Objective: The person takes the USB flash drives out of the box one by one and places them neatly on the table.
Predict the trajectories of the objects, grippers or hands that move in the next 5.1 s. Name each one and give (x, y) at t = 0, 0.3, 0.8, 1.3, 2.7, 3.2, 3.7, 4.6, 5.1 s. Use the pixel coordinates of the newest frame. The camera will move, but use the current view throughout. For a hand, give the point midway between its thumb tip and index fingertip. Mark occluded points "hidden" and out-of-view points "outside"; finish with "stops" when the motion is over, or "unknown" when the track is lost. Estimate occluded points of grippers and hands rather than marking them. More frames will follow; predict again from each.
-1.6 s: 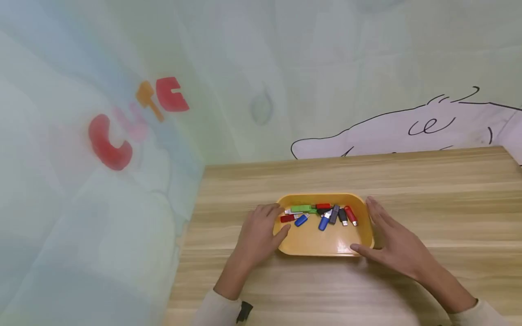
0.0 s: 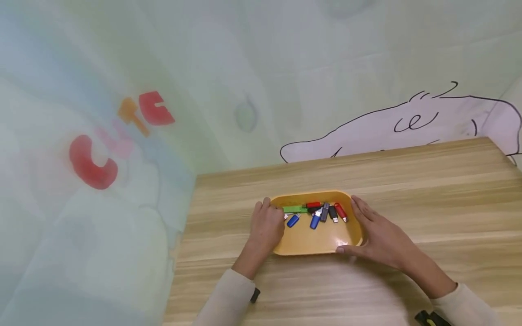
yellow plastic box: (316, 223) (316, 221) (315, 217) (315, 213) (314, 205) stops
dark red USB flash drive: (283, 217) (284, 216) (282, 217) (276, 224) (281, 249) (282, 249) stops
left hand: (271, 219) (270, 219) (273, 218) (269, 221) (274, 246) stops
right hand: (335, 223) (335, 222) (335, 218) (334, 213) (333, 204) unknown

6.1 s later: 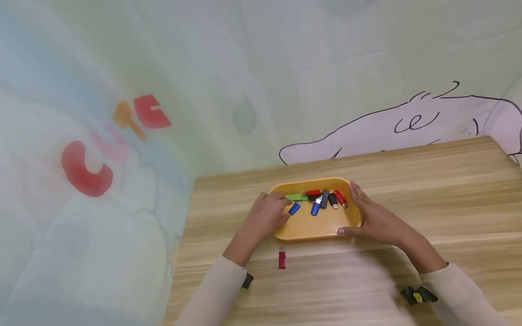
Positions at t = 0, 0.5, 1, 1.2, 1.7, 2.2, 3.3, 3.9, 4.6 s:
blue USB flash drive: (294, 208) (295, 210) (294, 217) (294, 216) (294, 217) (293, 219) (293, 245) (294, 259) (293, 260)
left hand: (279, 210) (285, 211) (285, 218) (286, 216) (287, 218) (286, 222) (286, 246) (288, 259) (287, 260)

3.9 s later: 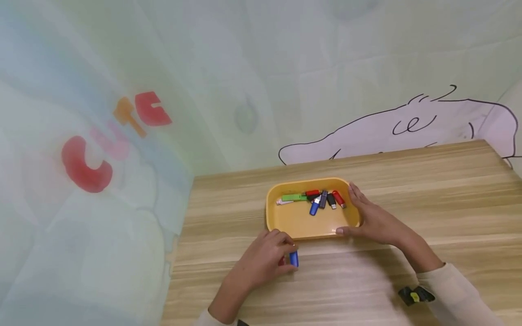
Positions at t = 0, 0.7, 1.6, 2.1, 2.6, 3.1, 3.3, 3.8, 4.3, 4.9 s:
left hand: (287, 258) (286, 259) (285, 260) (286, 258) (287, 249) (285, 235) (285, 232) (289, 224) (294, 214) (302, 208)

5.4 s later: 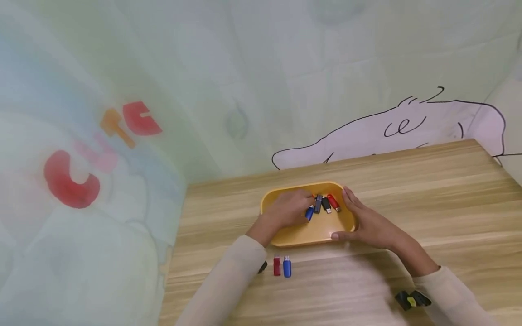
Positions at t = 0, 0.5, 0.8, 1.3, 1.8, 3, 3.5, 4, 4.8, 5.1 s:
blue USB flash drive: (309, 214) (309, 214) (309, 214) (310, 215) (310, 215) (305, 220) (302, 223) (298, 228) (297, 241) (295, 244)
left hand: (302, 214) (304, 213) (305, 212) (305, 212) (305, 213) (298, 219) (296, 223) (292, 228) (291, 240) (289, 243)

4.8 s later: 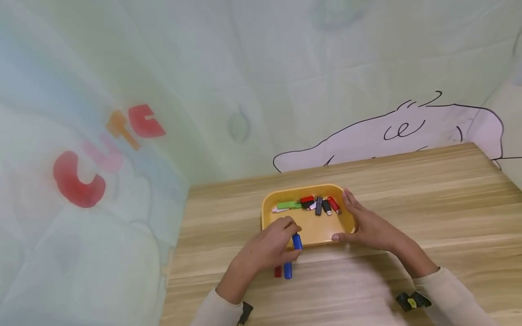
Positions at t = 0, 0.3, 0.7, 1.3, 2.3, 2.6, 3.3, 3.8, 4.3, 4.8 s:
blue USB flash drive: (297, 241) (295, 244) (294, 248) (296, 259) (300, 274) stops
left hand: (291, 241) (289, 243) (288, 247) (290, 257) (291, 275) (291, 275) (293, 273) (293, 274) (295, 273) (292, 259)

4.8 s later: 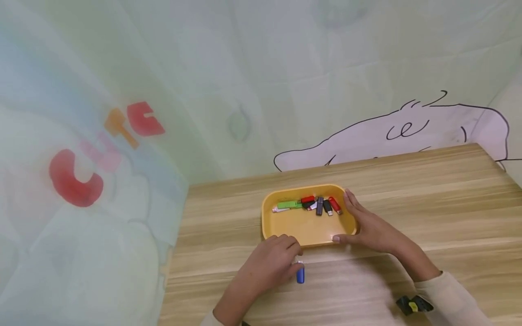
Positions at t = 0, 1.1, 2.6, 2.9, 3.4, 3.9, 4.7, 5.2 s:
gray USB flash drive: (319, 206) (319, 206) (319, 206) (320, 209) (321, 211) (321, 212) (317, 214) (316, 218)
left hand: (292, 259) (292, 230) (310, 207) (313, 207) (315, 208) (315, 207) (312, 208) (311, 211)

